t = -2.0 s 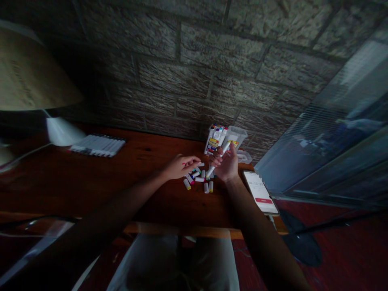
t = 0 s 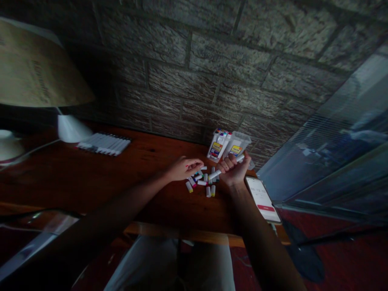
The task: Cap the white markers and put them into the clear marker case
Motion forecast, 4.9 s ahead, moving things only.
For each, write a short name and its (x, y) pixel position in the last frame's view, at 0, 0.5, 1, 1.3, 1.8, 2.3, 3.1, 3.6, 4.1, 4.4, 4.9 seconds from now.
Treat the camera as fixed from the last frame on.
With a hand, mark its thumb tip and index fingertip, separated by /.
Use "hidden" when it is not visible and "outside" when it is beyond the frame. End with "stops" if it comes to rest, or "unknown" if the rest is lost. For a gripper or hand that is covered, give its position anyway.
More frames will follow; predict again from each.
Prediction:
white marker with yellow cap end: (226, 167) (225, 168) (223, 166) (219, 162) (212, 158) (213, 159) (210, 161) (210, 160) (210, 160) (210, 159) (196, 152)
left hand: (201, 167)/(203, 166) (201, 168)/(203, 167) (203, 170)/(203, 168) (204, 173)/(203, 171) (200, 166)/(200, 163) (200, 166)/(200, 162) (199, 165)/(200, 161) (200, 166)/(201, 162) (200, 166)/(201, 162) (198, 162)/(200, 159) (192, 153)/(187, 134)
right hand: (246, 150)/(237, 165) (245, 150)/(237, 165) (242, 150)/(234, 164) (241, 150)/(232, 160) (233, 148)/(225, 154) unknown

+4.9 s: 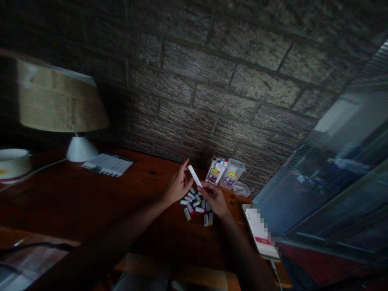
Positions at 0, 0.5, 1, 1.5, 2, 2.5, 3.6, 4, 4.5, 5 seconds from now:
white marker with yellow cap end: (196, 178) (245, 150) (230, 149) (219, 161) (217, 165) hidden hidden hidden hidden hidden
right hand: (199, 189)/(199, 184) (232, 157)/(238, 154) (227, 149)/(233, 147) (221, 159)/(222, 153) (223, 161)/(222, 162) (224, 163)/(222, 160) (225, 162)/(223, 161) (225, 162)/(222, 159) (225, 163)/(219, 158) (222, 160)/(219, 160)

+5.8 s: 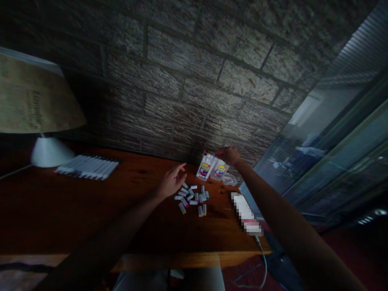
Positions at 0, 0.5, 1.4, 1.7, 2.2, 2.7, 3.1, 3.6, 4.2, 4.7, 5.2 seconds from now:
left hand: (185, 175)/(185, 164) (186, 176)/(187, 167) (186, 175)/(187, 170) (186, 175)/(187, 170) (185, 175)/(187, 170) (186, 175)/(187, 171) (185, 175)/(187, 172) (186, 176)/(187, 173) (185, 176)/(187, 173) (186, 176)/(188, 174) (183, 176)/(184, 173)

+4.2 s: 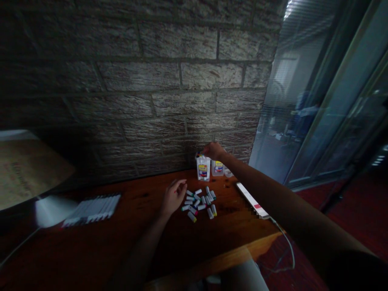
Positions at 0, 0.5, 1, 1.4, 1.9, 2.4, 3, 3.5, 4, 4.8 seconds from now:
white marker with dark tip: (115, 205) (115, 205) (115, 205) (115, 205) (115, 205) (173, 196) (181, 195) (174, 195) (182, 193) (186, 188)
left hand: (186, 186)/(187, 182) (186, 186)/(188, 183) (184, 186)/(185, 183) (156, 188)/(147, 185) (148, 190)/(137, 189) (168, 192)/(172, 186) (164, 175)/(170, 194) (171, 197)/(178, 190) (176, 195)/(181, 194) (187, 188)/(186, 188)
right hand: (206, 155)/(204, 155) (208, 156)/(205, 155) (197, 168)/(195, 175) (204, 173)/(202, 181) (202, 174)/(200, 181) (202, 173)/(200, 181) (202, 174)/(200, 182) (199, 184)/(195, 184) (200, 195)/(193, 190) (196, 188)/(194, 178)

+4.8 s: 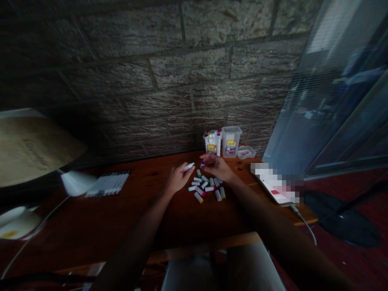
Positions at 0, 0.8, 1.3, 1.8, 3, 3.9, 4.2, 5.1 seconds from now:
white marker with dark tip: (187, 168) (187, 167) (189, 169) (193, 170) (196, 174) (202, 166) (211, 163) (214, 161)
left hand: (194, 168)/(192, 168) (192, 168)/(192, 167) (191, 169)/(194, 165) (197, 173)/(194, 177) (198, 170)/(201, 172) (196, 164)/(199, 169) (193, 168)/(192, 168) (199, 183)/(201, 180)
right hand: (203, 169)/(201, 158) (206, 168)/(204, 165) (205, 174)/(202, 173) (198, 170)/(195, 166) (201, 168)/(197, 167) (207, 158)/(207, 159) (211, 152)/(210, 155) (211, 150)/(207, 152)

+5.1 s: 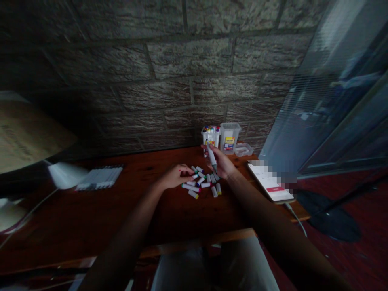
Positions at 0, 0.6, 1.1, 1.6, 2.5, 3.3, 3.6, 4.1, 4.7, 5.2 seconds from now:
white marker with dark tip: (212, 156) (214, 159) (166, 210) (201, 180) (210, 153) (206, 157) (211, 155) (208, 157) (222, 150) (212, 152)
white cap with light blue end: (194, 176) (189, 159) (142, 148) (159, 148) (181, 155) (182, 156) (185, 157) (185, 157) (176, 152) (180, 154)
white cap with green end: (186, 186) (186, 186) (160, 229) hidden hidden hidden hidden hidden hidden hidden
left hand: (195, 179)/(197, 175) (190, 162)/(192, 154) (142, 145)/(142, 149) (156, 144)/(158, 148) (180, 153)/(181, 155) (182, 154)/(182, 156) (184, 155)/(185, 156) (184, 156)/(185, 156) (176, 150)/(175, 154) (179, 151)/(178, 156)
right hand: (209, 145)/(205, 147) (209, 145)/(210, 154) (155, 226)/(170, 216) (196, 191)/(203, 189) (200, 150)/(199, 149) (193, 157)/(191, 154) (200, 151)/(198, 151) (196, 155)/(194, 154) (210, 146)/(209, 147) (204, 146)/(201, 148)

